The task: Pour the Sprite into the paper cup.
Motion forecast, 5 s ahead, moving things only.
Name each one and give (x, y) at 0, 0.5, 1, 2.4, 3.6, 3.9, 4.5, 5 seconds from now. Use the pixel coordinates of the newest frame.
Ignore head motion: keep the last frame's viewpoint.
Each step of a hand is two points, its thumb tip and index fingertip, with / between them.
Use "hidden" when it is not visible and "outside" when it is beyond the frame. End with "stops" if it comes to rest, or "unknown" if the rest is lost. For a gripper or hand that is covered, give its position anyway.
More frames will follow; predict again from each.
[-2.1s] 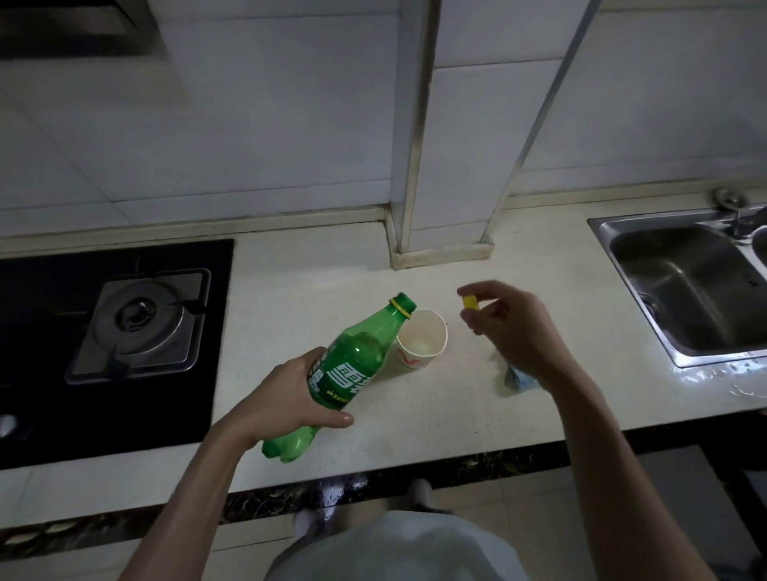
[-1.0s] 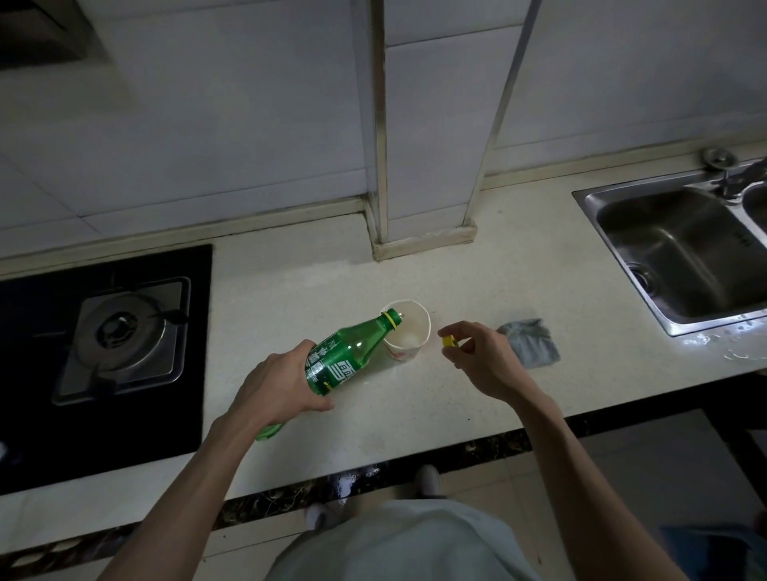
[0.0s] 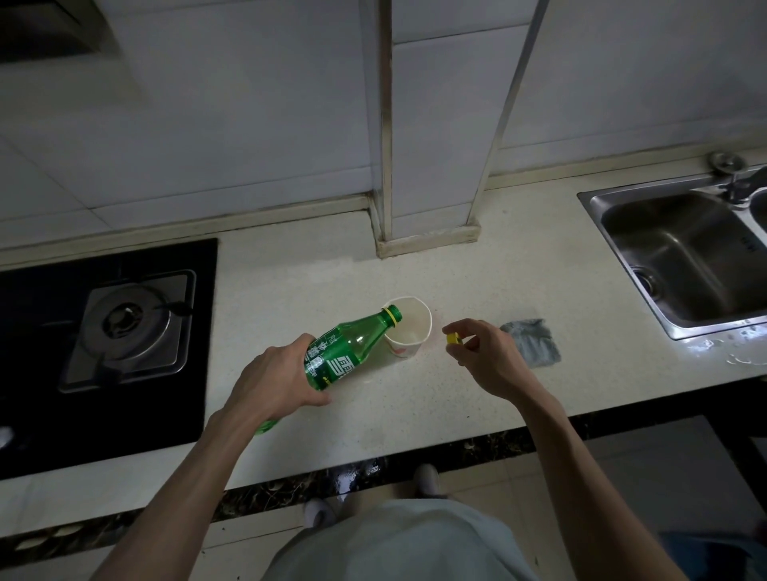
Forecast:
right hand: (449, 343)/(444, 328) (448, 343)/(443, 328) (448, 343)/(443, 328) (450, 350)/(446, 333) (451, 355)/(448, 340) (454, 354)/(450, 339) (451, 350)/(448, 335) (446, 329)/(451, 314)

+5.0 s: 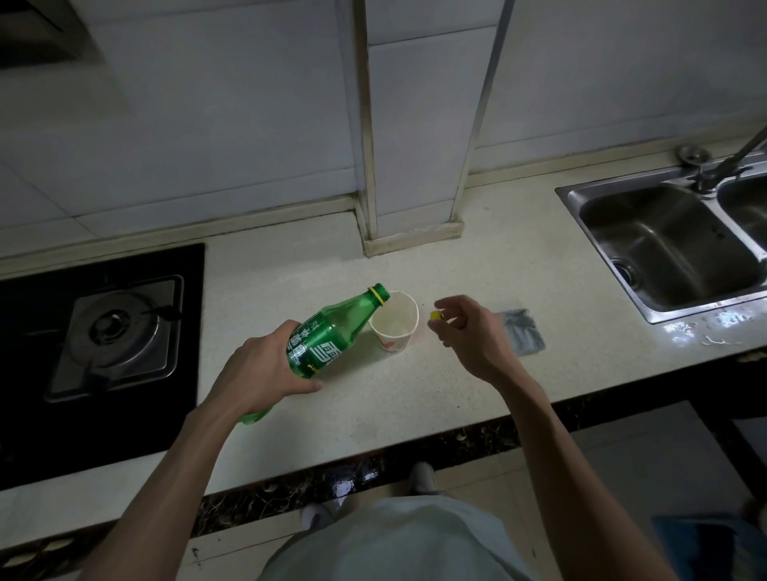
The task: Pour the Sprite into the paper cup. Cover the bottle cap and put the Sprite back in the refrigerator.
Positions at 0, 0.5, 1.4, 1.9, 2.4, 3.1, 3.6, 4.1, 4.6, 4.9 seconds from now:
green Sprite bottle: (314, 349) (301, 339) (220, 365) (205, 356) (197, 369) (199, 362) (142, 384) (118, 373) (116, 361) (128, 359)
yellow bottle cap: (435, 316) (372, 266) (232, 240) (243, 246) (222, 261) (221, 256) hidden hidden hidden hidden
left hand: (325, 385)/(306, 336) (319, 375)/(303, 319) (231, 424)/(242, 379) (221, 409)/(225, 342) (212, 420)/(219, 348) (220, 403)/(206, 345) (156, 444)/(167, 366) (133, 424)/(135, 354) (134, 401)/(114, 349) (139, 401)/(133, 340)
right hand: (432, 318)/(436, 304) (377, 276)/(372, 252) (218, 255)/(231, 238) (241, 222)/(247, 221) (217, 264)/(260, 292) (216, 254)/(222, 257) (154, 235)/(132, 239) (88, 233)/(161, 274) (113, 242)/(176, 273) (110, 238)/(168, 274)

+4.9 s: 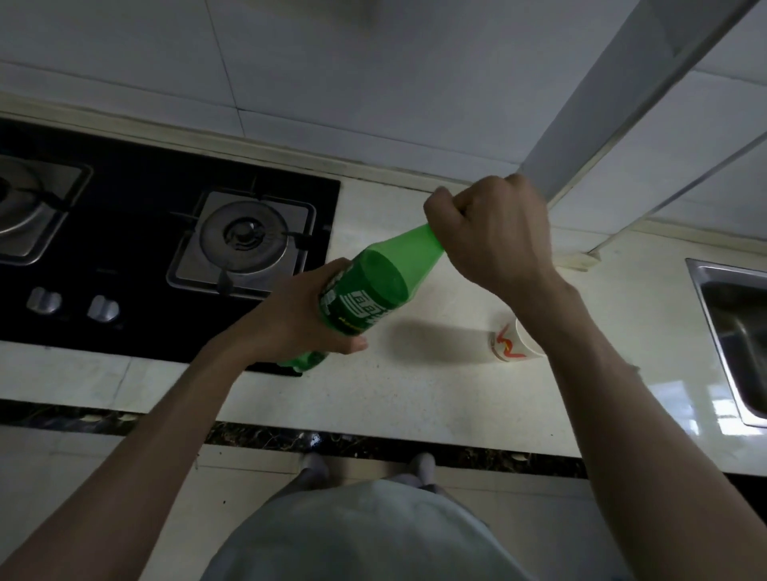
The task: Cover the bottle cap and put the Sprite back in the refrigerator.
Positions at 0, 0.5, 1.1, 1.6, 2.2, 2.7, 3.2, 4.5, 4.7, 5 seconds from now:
green Sprite bottle: (363, 297) (387, 310) (433, 315) (253, 421) outside hidden hidden hidden hidden hidden
yellow bottle cap: hidden hidden (448, 216) (125, 275) hidden hidden hidden hidden hidden hidden
left hand: (365, 342)/(370, 280) (393, 356)/(393, 304) (467, 342)/(419, 310) (337, 419)/(242, 396) outside unknown
right hand: (439, 182)/(467, 237) (461, 208)/(489, 255) (510, 199)/(499, 255) (321, 374)/(298, 375) unknown

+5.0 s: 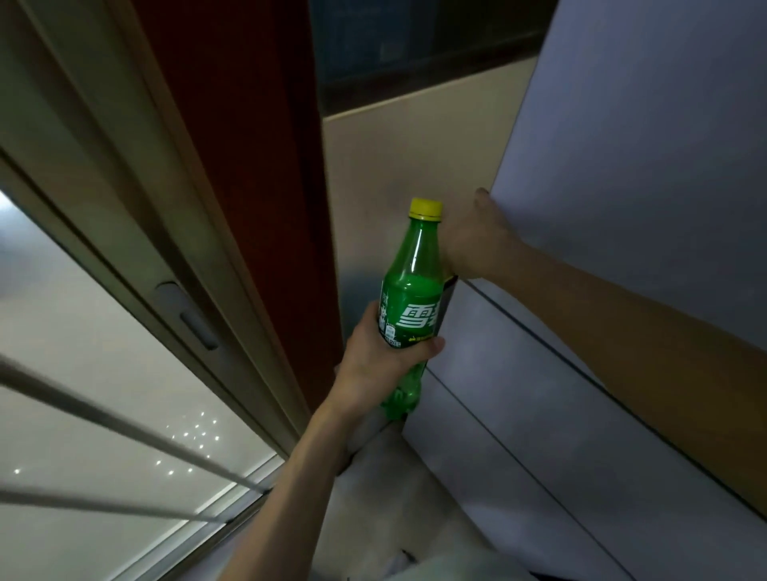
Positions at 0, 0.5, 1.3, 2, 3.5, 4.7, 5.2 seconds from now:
green Sprite bottle: (410, 313) (379, 353) (180, 510) outside outside outside outside
yellow bottle cap: (425, 208) (400, 242) (237, 387) outside outside outside outside
upper refrigerator door: (647, 210) (646, 224) outside hidden outside stops
left hand: (443, 345)/(410, 304) (410, 396)/(379, 344) outside/(207, 493) outside outside outside outside
right hand: (449, 237)/(451, 224) (447, 269)/(452, 258) (266, 514)/(275, 545) outside outside outside unknown

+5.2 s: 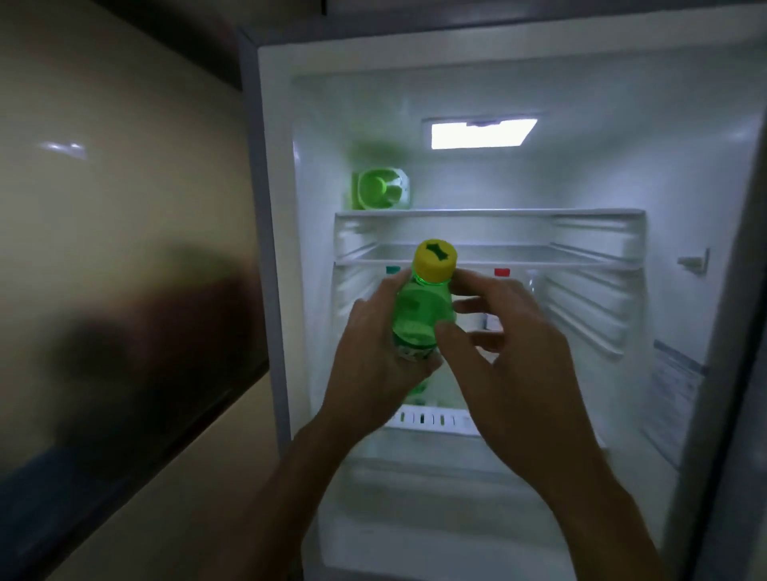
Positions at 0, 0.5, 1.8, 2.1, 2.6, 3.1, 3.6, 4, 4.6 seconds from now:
green Sprite bottle: (419, 317) (402, 256) (378, 240) (380, 238) (383, 232) (381, 232) (381, 232) (381, 232) hidden
yellow bottle cap: (435, 259) (419, 258) (393, 242) (389, 240) (383, 237) (377, 234) (377, 234) (377, 234) hidden
left hand: (448, 350)/(416, 276) (423, 269)/(397, 216) (384, 264)/(388, 234) (392, 237)/(386, 220) (387, 247)/(377, 221) (383, 292)/(379, 298) (413, 441)/(394, 432) outside unknown
right hand: (440, 321)/(443, 270) (427, 277)/(429, 244) (390, 261)/(392, 223) (418, 258)/(417, 228) (432, 270)/(431, 251) (469, 304)/(466, 290) (500, 422)/(501, 413) outside unknown

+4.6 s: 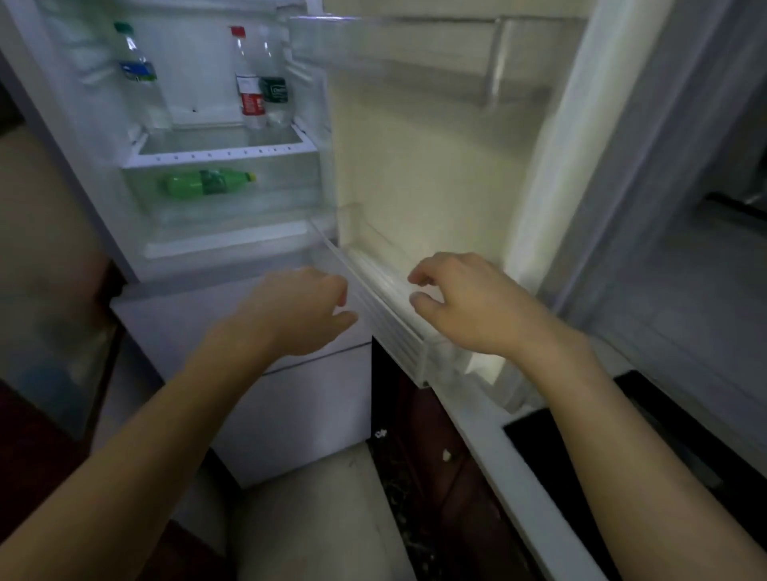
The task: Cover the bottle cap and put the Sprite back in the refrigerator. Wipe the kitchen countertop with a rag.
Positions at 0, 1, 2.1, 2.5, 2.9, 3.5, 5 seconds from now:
upper refrigerator door: (479, 168) (424, 206) (228, 154) (220, 134) (205, 121) (210, 111) (324, 185)
left hand: (360, 308)/(343, 296) (438, 410)/(420, 373) (124, 353)/(106, 341) (64, 304)/(58, 293) (62, 261)/(55, 252) (83, 231)/(77, 226) (445, 417)/(438, 404)
right hand: (411, 285)/(407, 266) (561, 316)/(563, 291) (140, 260)/(108, 212) (110, 221)/(72, 179) (119, 197)/(84, 171) (150, 190)/(131, 190) (545, 472)/(543, 468)

